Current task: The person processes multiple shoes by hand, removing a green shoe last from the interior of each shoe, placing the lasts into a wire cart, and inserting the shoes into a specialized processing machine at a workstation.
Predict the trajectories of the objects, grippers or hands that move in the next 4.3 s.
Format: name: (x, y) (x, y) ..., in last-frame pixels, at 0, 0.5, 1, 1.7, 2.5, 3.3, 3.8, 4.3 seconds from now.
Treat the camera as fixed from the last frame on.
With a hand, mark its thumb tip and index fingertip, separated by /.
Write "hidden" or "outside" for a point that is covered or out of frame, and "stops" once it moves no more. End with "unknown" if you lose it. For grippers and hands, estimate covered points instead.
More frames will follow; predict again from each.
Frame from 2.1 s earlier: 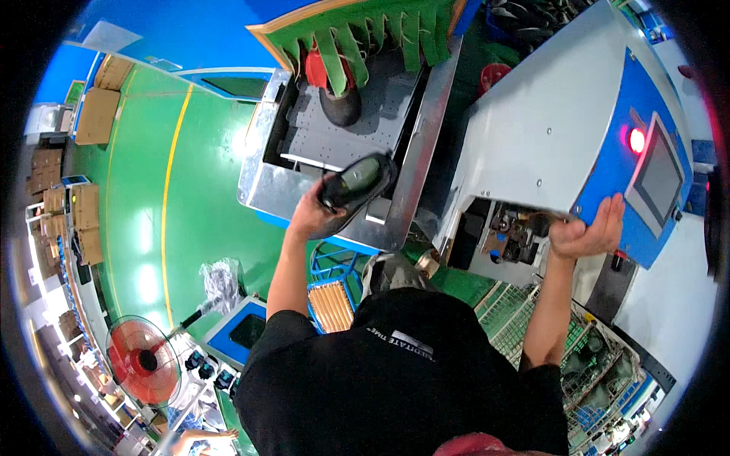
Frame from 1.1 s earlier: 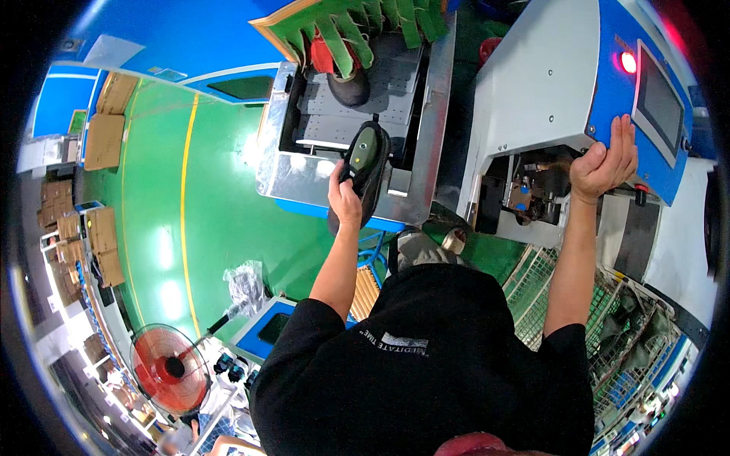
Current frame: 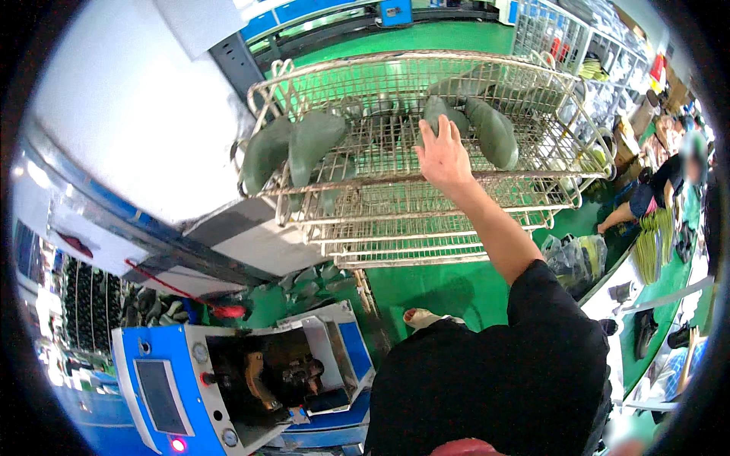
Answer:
green shoe last: (443, 114) (443, 114) (447, 129) (544, 137) (518, 121) hidden hidden hidden
green shoe last: (493, 132) (491, 122) (557, 135) (580, 137) (546, 119) stops
left hand: (337, 420)/(326, 424) (395, 250)/(374, 223) (451, 158)/(427, 142) (554, 160)/(553, 173) (510, 245)/(509, 259) outside outside outside
right hand: (419, 150)/(426, 120) (488, 149)/(506, 118) (568, 158)/(578, 136) (585, 147)/(588, 135) (549, 161)/(531, 137) (335, 352)/(322, 349) (360, 403)/(349, 399) outside/(294, 453)

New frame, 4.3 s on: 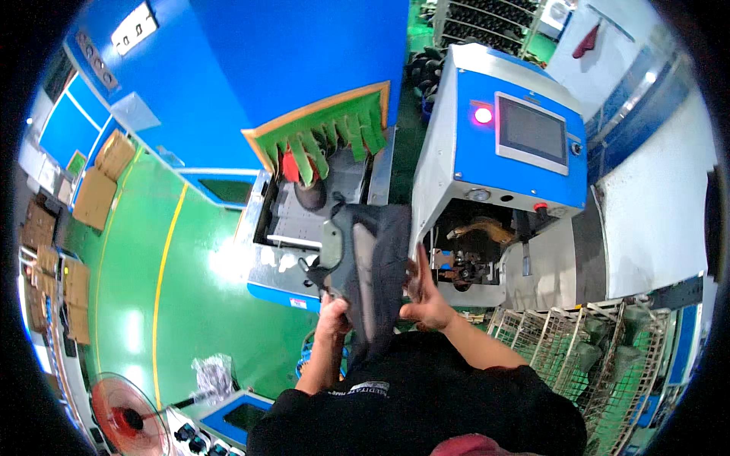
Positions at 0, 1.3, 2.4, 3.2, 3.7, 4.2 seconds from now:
black and grey sneaker: (367, 274) (497, 302) (484, 292) (505, 308) (505, 312) (498, 320)
green shoe last: (332, 245) (492, 251) (478, 244) (523, 260) (516, 255) (509, 265)
left hand: (341, 302)/(350, 272) (472, 301)/(464, 273) (439, 283)/(439, 276) (458, 284)/(459, 282) (464, 288)/(471, 285) (455, 299)/(462, 297)
right hand: (402, 312)/(421, 243) (530, 306)/(531, 279) (506, 301)/(530, 272) (540, 320)/(536, 291) (535, 316)/(518, 298) (529, 324)/(512, 306)

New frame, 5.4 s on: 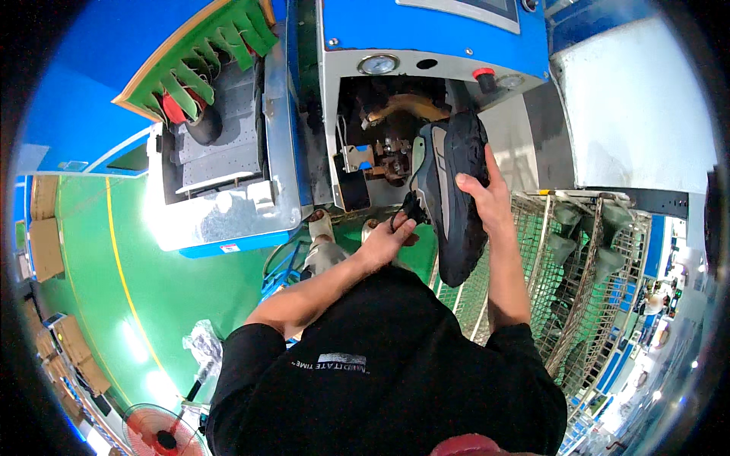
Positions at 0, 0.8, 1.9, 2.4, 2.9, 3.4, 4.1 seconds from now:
black and grey sneaker: (453, 196) (417, 180) (402, 194) (395, 280) (355, 244) (355, 214) (309, 268)
green shoe last: (419, 155) hidden (413, 140) (405, 177) (404, 177) (476, 269) (427, 263)
left hand: (414, 220)/(409, 216) (387, 197)/(398, 194) (372, 190)/(386, 209) (390, 240)/(396, 260) (366, 253)/(362, 244) (386, 216)/(386, 227) (363, 264)/(345, 275)
right hand: (459, 175)/(483, 147) (398, 159)/(444, 120) (398, 245)/(443, 209) (426, 307)/(457, 253) (416, 204)/(413, 177) (476, 304)/(488, 272) (427, 258)/(430, 265)

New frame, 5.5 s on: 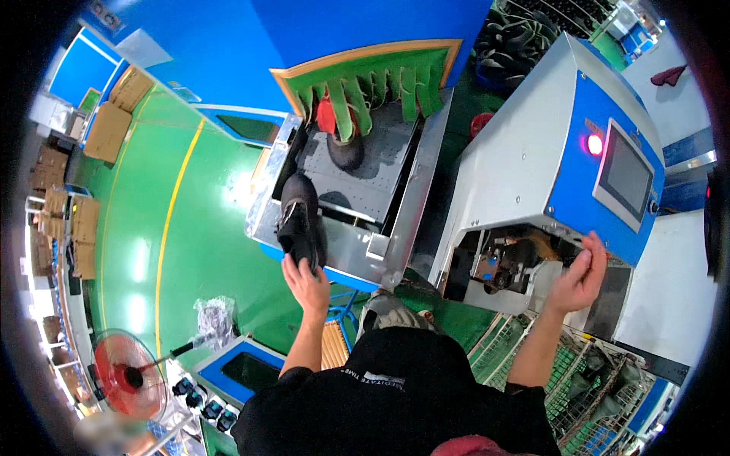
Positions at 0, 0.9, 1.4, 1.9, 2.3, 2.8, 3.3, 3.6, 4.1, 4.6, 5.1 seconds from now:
black and grey sneaker: (301, 222) (276, 175) (276, 175) (278, 229) (290, 234) (282, 234) stops
black and grey sneaker: (346, 148) (347, 144) (345, 217) (348, 238) (348, 238) (350, 231) (348, 256) (424, 307) (525, 354) (534, 346) (532, 348)
green shoe last: hidden hidden (364, 190) (362, 207) (362, 207) (362, 209) (329, 226) (396, 280) (526, 303) (544, 291) (545, 290)
left hand: (318, 267)/(306, 257) (352, 154)/(327, 138) (328, 248)/(307, 214) (327, 253)/(317, 233) (291, 245)/(276, 235) (364, 245)/(333, 224) (337, 257)/(337, 246) (387, 330)/(389, 273) (440, 291)/(456, 295) (512, 341)/(509, 300) (487, 318)/(495, 303)
right hand: (583, 250)/(586, 234) (543, 222)/(558, 193) (536, 208)/(560, 194) (472, 316)/(472, 307) (468, 303)/(468, 294) (448, 309)/(451, 299) (444, 316)/(446, 300) (451, 351)/(487, 272) (554, 334)/(538, 313) (556, 338)/(557, 320) (558, 336)/(567, 314)

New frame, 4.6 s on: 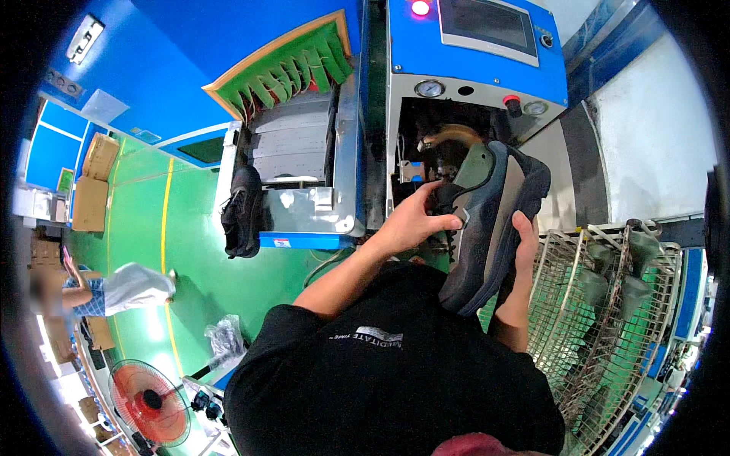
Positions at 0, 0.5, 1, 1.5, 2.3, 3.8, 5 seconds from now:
black and grey sneaker: (490, 226) (481, 222) (450, 203) (470, 231) (479, 231) (465, 193) (463, 204)
green shoe last: (474, 168) (468, 161) (427, 152) (471, 173) (453, 189) hidden hidden
left hand: (453, 220)/(438, 187) (412, 202)/(413, 185) (397, 206)/(393, 209) (417, 212)/(417, 218) (441, 241)/(443, 233) (392, 218)/(399, 230) (504, 153)/(490, 148)
right hand: (518, 215)/(514, 200) (510, 203)/(517, 185) (471, 195)/(503, 169) (493, 217)/(479, 209) (494, 210)/(511, 185) (450, 170)/(474, 138) (447, 183)/(489, 170)

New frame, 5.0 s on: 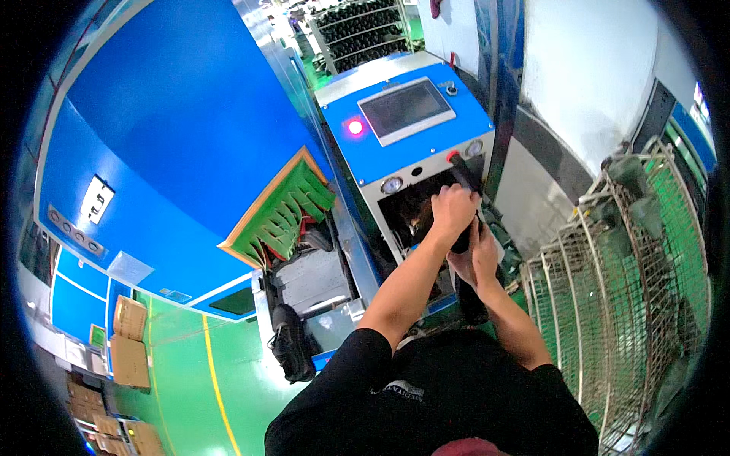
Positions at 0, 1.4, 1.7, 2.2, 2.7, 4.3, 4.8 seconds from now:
black and grey sneaker: (465, 256) (422, 356) (438, 365) (422, 369) (365, 351) hidden hidden
green shoe last: hidden (480, 322) (512, 357) hidden hidden hidden hidden
left hand: (474, 199)/(463, 203) (399, 351)/(399, 352) (424, 363)/(418, 365) (400, 371)/(400, 373) (338, 369)/(341, 367) outside (376, 319)/(374, 316)
right hand: (447, 249)/(472, 220) (497, 347)/(493, 327) (505, 357)/(513, 358) (531, 326)/(533, 324) (506, 354)/(507, 353) (464, 326)/(463, 319) (624, 191)/(648, 186)

